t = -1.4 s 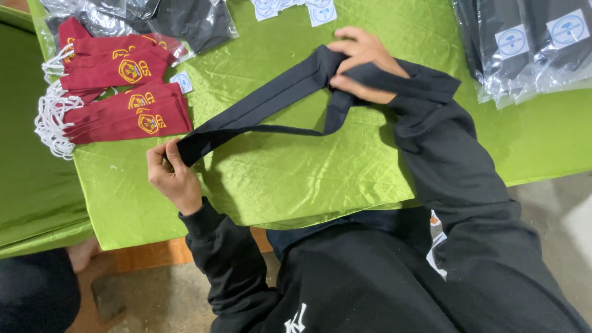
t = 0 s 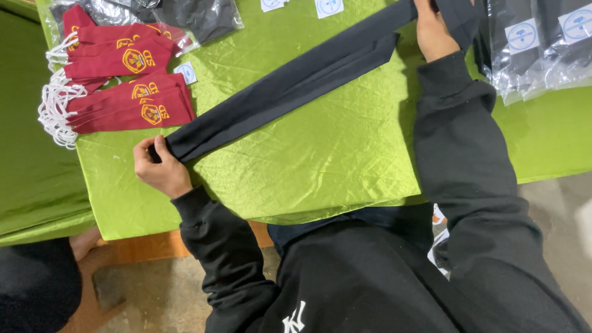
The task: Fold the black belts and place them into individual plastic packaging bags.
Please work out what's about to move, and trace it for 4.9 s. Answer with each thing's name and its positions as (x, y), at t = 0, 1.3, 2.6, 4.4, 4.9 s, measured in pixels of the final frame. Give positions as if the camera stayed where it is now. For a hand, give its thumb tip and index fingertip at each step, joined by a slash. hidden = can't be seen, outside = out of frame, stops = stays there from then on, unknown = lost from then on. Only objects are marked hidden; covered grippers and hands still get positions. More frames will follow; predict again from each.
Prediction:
black fabric belt: (291, 86) (281, 87) (285, 93) (280, 95) (269, 103)
left hand: (154, 137)/(156, 142) (375, 72)/(354, 63) (357, 74)/(340, 97) (153, 174)/(142, 176) (129, 177)/(118, 170)
right hand: (419, 2)/outside (383, 28)/(385, 67) outside/(412, 17) unknown

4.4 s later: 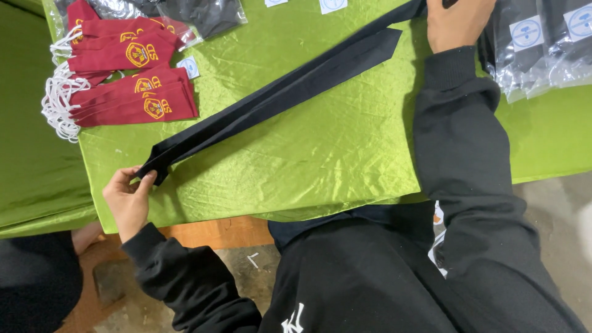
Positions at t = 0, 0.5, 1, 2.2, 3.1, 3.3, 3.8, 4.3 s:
black fabric belt: (282, 94) (272, 103) (266, 106) (250, 108) (250, 115) stops
left hand: (154, 172)/(143, 174) (130, 175)/(119, 168) (123, 176)/(114, 169) (315, 114)/(314, 88) (320, 104)/(323, 95) (336, 94)/(340, 74) (352, 104)/(342, 68) (355, 109)/(342, 66)

